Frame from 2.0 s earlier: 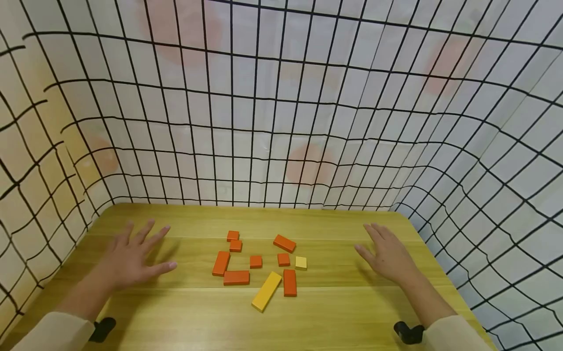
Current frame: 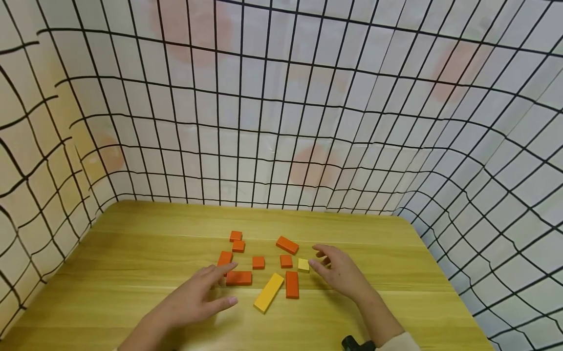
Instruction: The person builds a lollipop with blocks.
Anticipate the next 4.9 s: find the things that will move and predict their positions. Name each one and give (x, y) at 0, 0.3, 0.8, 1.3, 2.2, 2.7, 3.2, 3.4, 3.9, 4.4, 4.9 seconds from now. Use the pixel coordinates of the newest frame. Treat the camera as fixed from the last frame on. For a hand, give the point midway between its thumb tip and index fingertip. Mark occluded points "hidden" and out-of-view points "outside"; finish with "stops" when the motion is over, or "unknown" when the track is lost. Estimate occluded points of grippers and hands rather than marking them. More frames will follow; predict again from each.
long yellow block: (269, 292) (269, 292) (270, 292) (272, 294) (273, 301) (267, 312) (264, 320) stops
small yellow square block: (304, 264) (304, 264) (304, 264) (303, 263) (299, 261) (300, 261) (293, 261) (280, 269) (268, 281) (267, 285) (266, 289)
left hand: (242, 280) (253, 286) (269, 287) (275, 292) (280, 297) (274, 309) (271, 318) stops
right hand: (314, 253) (311, 257) (307, 263) (307, 264) (304, 262) (304, 262) (297, 262) (284, 270) (273, 280) (273, 286) (272, 286)

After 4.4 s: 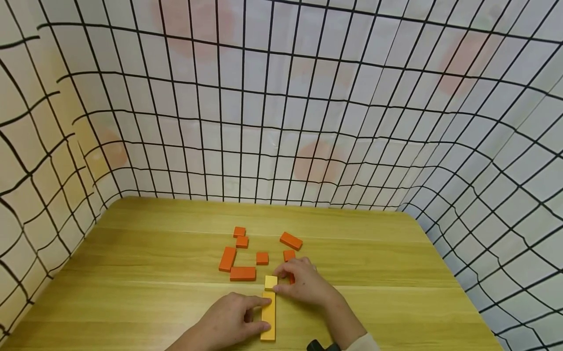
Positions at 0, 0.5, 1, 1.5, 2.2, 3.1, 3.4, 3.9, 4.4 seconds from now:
left hand: (276, 313) (276, 312) (277, 313) (277, 314) (278, 300) stops
right hand: (277, 282) (276, 283) (275, 283) (275, 283) (285, 272) (309, 281) (311, 282) (310, 282) (304, 274)

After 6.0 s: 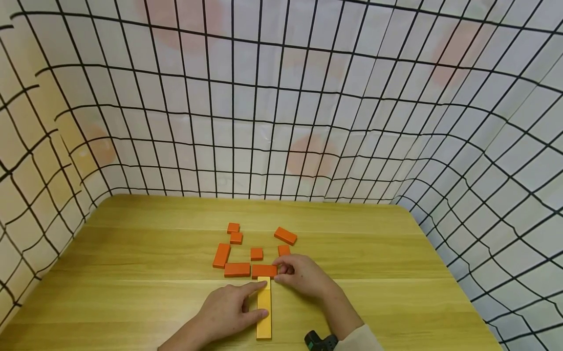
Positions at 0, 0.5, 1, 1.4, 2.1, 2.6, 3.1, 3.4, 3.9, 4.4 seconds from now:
right hand: (276, 271) (277, 272) (277, 273) (277, 273) (276, 273) (277, 273) (279, 269) (283, 264) (282, 260) (272, 251)

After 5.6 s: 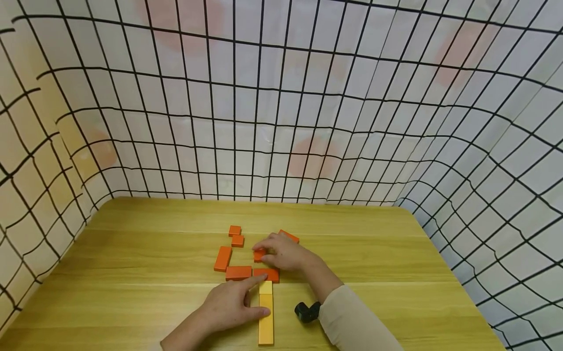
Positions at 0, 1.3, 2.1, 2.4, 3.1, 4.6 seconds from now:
right hand: (261, 254) (268, 258) (267, 261) (267, 261) (266, 261) (295, 252)

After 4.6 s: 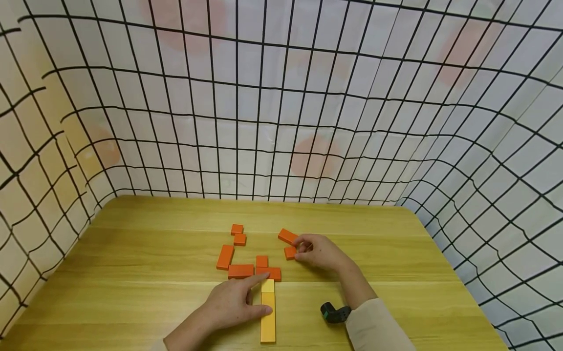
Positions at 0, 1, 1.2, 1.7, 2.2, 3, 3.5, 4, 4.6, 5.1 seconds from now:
small orange square block: (290, 253) (291, 252) (290, 252) (287, 255) (279, 258) (275, 261) stops
right hand: (297, 251) (297, 253) (297, 253) (293, 254) (286, 258) (282, 262) (282, 260) (281, 260) (281, 260) (295, 244)

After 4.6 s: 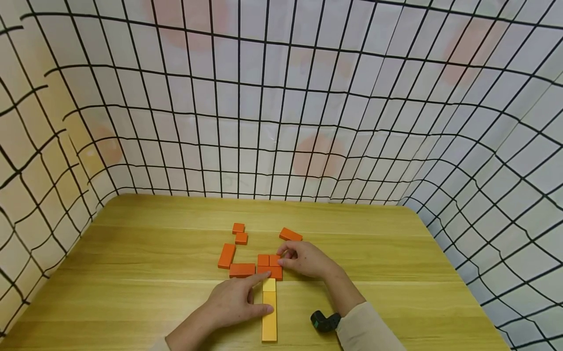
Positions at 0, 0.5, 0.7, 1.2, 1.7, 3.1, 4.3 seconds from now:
orange rectangular block: (291, 235) (291, 235) (291, 235) (290, 236) (288, 241) (288, 244) (287, 256)
right hand: (282, 259) (297, 243) (303, 239) (304, 241) (300, 249) (292, 244) (293, 256)

